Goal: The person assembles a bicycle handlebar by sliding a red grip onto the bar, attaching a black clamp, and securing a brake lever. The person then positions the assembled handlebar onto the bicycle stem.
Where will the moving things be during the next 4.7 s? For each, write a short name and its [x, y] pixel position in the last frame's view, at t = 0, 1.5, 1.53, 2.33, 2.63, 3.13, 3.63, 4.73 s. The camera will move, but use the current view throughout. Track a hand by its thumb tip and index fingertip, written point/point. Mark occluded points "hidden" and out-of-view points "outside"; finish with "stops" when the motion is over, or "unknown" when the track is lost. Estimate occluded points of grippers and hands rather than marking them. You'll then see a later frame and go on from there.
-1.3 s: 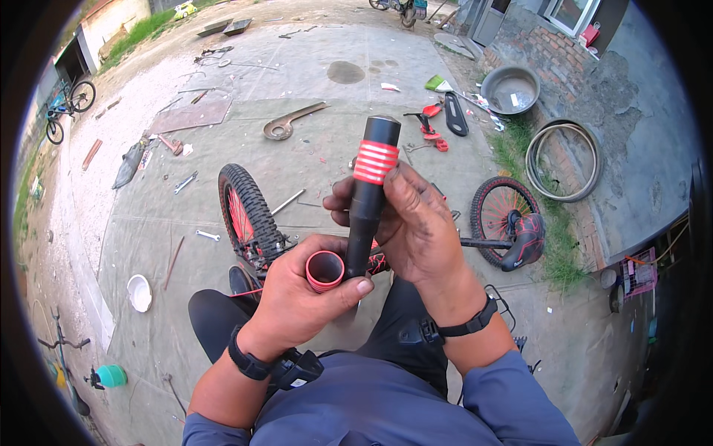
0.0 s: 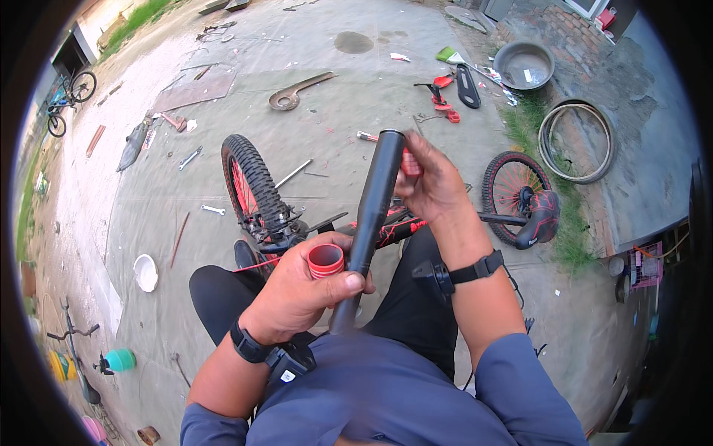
black tapered stem tube: [371, 217] [424, 260] [425, 261] [423, 269] [423, 278] [422, 280] [423, 281] [416, 289]
red spacer ring with silver stripes: [325, 261] [293, 280] [294, 280] [328, 281] [327, 289] [329, 286] [333, 289] [329, 283]
red spacer ring with silver stripes: [410, 164] [456, 275] [456, 276] hidden hidden hidden hidden hidden
black and red child's bicycle: [399, 226] [399, 226] [399, 226] [379, 231] stops
left hand: [363, 279]/[364, 252] [321, 279]/[307, 264] [322, 279]/[308, 264] [349, 279]/[335, 253] [343, 283]/[330, 262] [346, 282]/[331, 261] [352, 288]/[336, 265] [348, 284]/[334, 260]
right hand: [410, 132]/[394, 137] [419, 272]/[437, 243] [419, 273]/[437, 243] [414, 284]/[442, 252] [414, 293]/[441, 262] [417, 296]/[442, 266] [415, 298]/[442, 269] [406, 306]/[429, 277]

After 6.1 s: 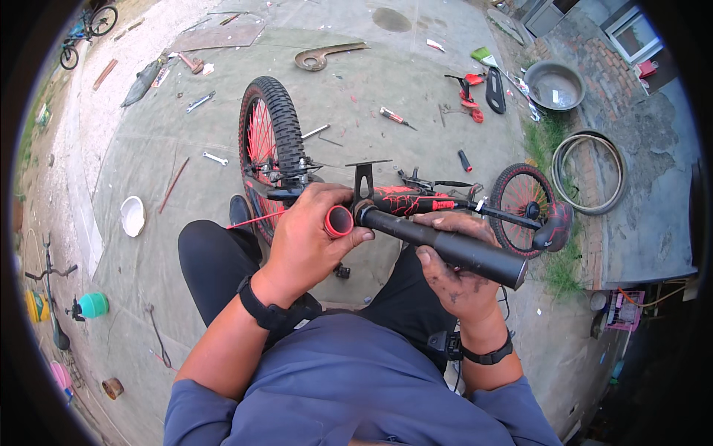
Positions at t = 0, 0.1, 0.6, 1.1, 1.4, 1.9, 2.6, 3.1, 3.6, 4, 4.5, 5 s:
black tapered stem tube: [439, 241] [440, 229] [448, 178] [450, 154] [454, 135] [452, 95] [447, 69] [450, 65] [465, 68] [466, 69] [465, 76] [459, 71]
red spacer ring with silver stripes: [339, 221] [306, 202] [264, 130] [269, 109] [277, 105] [282, 99] [271, 101] [265, 110] stops
black and red child's bicycle: [399, 201] [399, 196] [393, 168] [389, 156] [398, 143] [406, 132] [404, 124] [405, 125] [409, 128] [415, 95] [411, 131] [410, 130]
left hand: [362, 234]/[345, 196] [338, 208]/[316, 178] [284, 123]/[274, 117] [289, 111]/[288, 116] [294, 105]/[297, 112] [300, 93]/[304, 106] [289, 93]/[294, 100] [282, 103]/[286, 106] [279, 104]/[283, 106] unknown
right hand: [416, 249]/[436, 222] [418, 238]/[437, 208] [428, 190]/[447, 163] [439, 161]/[455, 136] [436, 146]/[451, 123] [441, 106]/[452, 80] [437, 71]/[444, 55] [436, 70]/[442, 52] [451, 65]/[455, 53] [455, 65]/[460, 54] [457, 77]/[460, 58] [444, 80]/[446, 56]

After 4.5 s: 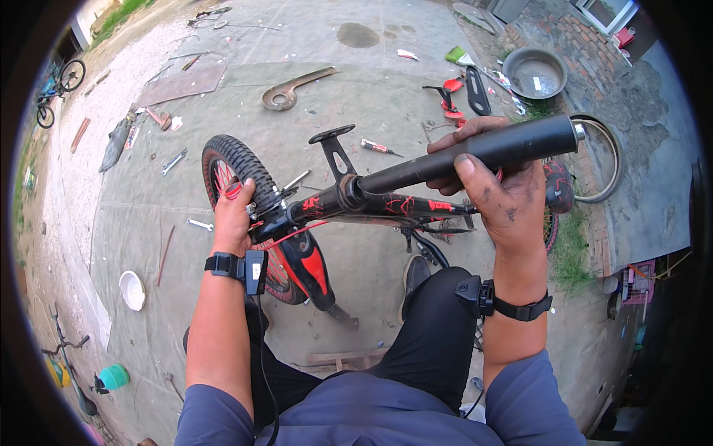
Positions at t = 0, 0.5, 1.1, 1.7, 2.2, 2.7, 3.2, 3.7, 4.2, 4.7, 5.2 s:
black tapered stem tube: [466, 157] [458, 158] [458, 144] [465, 185] [463, 199] [461, 215] [475, 218] [470, 203] [488, 243] [490, 260] [487, 268]
red spacer ring with silver stripes: [233, 191] [233, 191] [233, 190] [234, 192] [236, 192] [236, 194] [238, 195] [233, 205] [244, 218] [242, 214] [214, 220]
red spacer ring with silver stripes: [500, 175] [488, 180] [482, 168] [463, 203] [450, 226] [446, 239] [456, 241] [458, 227] [474, 264] [476, 283] [478, 295]
black and red child's bicycle: [401, 206] [399, 207] [400, 206] [399, 210] [395, 212] [395, 214] [396, 215] [394, 229] [397, 260] [392, 261] [400, 267]
left hand: [249, 180]/[254, 179] [249, 180]/[253, 178] [250, 180]/[254, 177] [250, 180]/[254, 178] [252, 182]/[255, 176] [253, 183]/[255, 178] [254, 184]/[251, 176] [250, 192]/[242, 183] [264, 211]/[253, 201] [261, 209]/[254, 201] [256, 214]/[234, 191]
right hand: [455, 164]/[457, 128] [439, 174]/[439, 136] [424, 161]/[433, 125] [425, 184]/[425, 165] [456, 196]/[445, 177] [460, 211]/[450, 187] [475, 213]/[466, 188] [482, 200]/[465, 182] [496, 237]/[480, 221] [499, 257]/[480, 234] [504, 263]/[480, 245]

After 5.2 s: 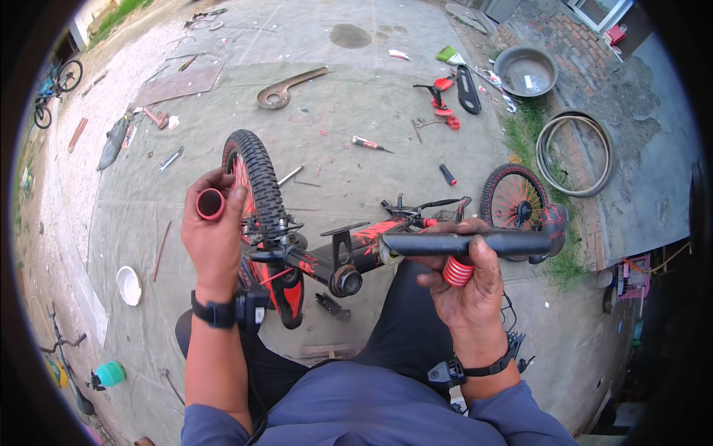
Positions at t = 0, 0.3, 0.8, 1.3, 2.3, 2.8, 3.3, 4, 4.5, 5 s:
black tapered stem tube: [466, 244] [454, 250] [445, 274] [439, 280] [441, 286] [459, 289] [440, 299] [439, 307] [432, 312] [438, 308]
red spacer ring with silver stripes: [211, 204] [319, 287] [309, 296] [311, 306] [316, 309] [262, 290] [258, 287] [285, 293] [325, 304] [322, 294]
red spacer ring with silver stripes: [458, 271] [454, 277] [441, 298] [435, 305] [438, 310] [446, 313] hidden hidden hidden hidden
left hand: [249, 198]/[230, 177] [369, 293]/[351, 238] [362, 302]/[343, 267] [365, 318]/[348, 278] [364, 318]/[349, 279] [307, 284]/[287, 251] [300, 277]/[281, 248] [322, 288]/[303, 258] [349, 301]/[336, 265] [352, 301]/[330, 257]
right hand: [482, 238]/[458, 222] [480, 242]/[451, 225] [467, 271]/[442, 248] [455, 284]/[435, 257] [457, 291]/[437, 267] [451, 293]/[444, 269] [419, 301]/[421, 282] [402, 310]/[409, 287] [388, 310]/[395, 286] [380, 320]/[393, 286]

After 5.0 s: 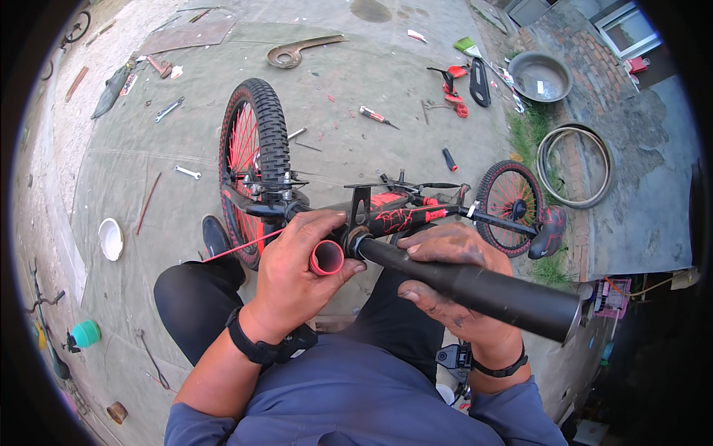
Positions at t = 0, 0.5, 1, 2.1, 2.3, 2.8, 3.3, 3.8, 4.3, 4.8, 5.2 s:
black tapered stem tube: [459, 282] [461, 279] [460, 276] [445, 305] [436, 317] [435, 320] [441, 307] [442, 288] [439, 282] [442, 276] [457, 218]
red spacer ring with silver stripes: [326, 258] [319, 246] [321, 246] [322, 248] [322, 248] [322, 249] [321, 245] [321, 246] [322, 244] [320, 235] [321, 199]
left hand: [357, 269]/[342, 217] [339, 256]/[333, 215] [336, 257]/[332, 218] unknown
right hand: [394, 290]/[415, 253] [394, 290]/[413, 251] [396, 288]/[419, 248] [387, 299]/[416, 274] [381, 303]/[406, 282] [381, 300]/[409, 279] [381, 292]/[408, 273] [388, 303]/[411, 248] [484, 339]/[511, 286] [481, 315]/[508, 273] [509, 217]/[522, 194]

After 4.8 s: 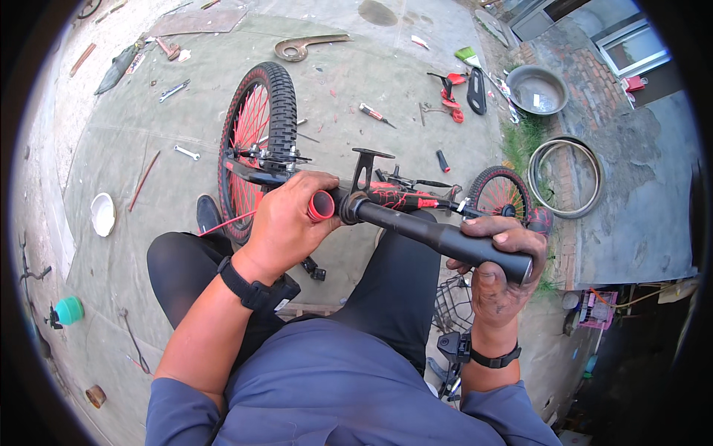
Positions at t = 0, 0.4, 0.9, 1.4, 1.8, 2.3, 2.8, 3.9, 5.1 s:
black tapered stem tube: [440, 236] [454, 184] [456, 159] [452, 154] [453, 150] [402, 158] [399, 162] [401, 170] [401, 175]
red spacer ring with silver stripes: [321, 205] [325, 171] [324, 150] [319, 147] [319, 146] [319, 153] [320, 158] [323, 165] [326, 168]
red spacer ring with silver stripes: hidden [494, 218] [493, 188] [469, 183] [451, 181] [432, 178] hidden [421, 192] hidden
black and red child's bicycle: [396, 196] [401, 193] [405, 181] [405, 178] [407, 175] [400, 174] [398, 175] [390, 177] [387, 174]
left hand: [339, 218]/[336, 182] [349, 189]/[338, 160] [344, 170]/[337, 142] [340, 166]/[334, 139] [340, 166]/[334, 138] [346, 174]/[335, 144] [348, 178]/[337, 145] [350, 181]/[339, 148] [347, 184]/[338, 148]
right hand: [478, 270]/[501, 238] [501, 182]/[512, 166] [498, 148]/[508, 132] [489, 132]/[499, 128] [481, 130]/[492, 133] [387, 157]/[413, 141] [396, 176]/[414, 147] [380, 194]/[396, 152] [353, 180]/[369, 129]

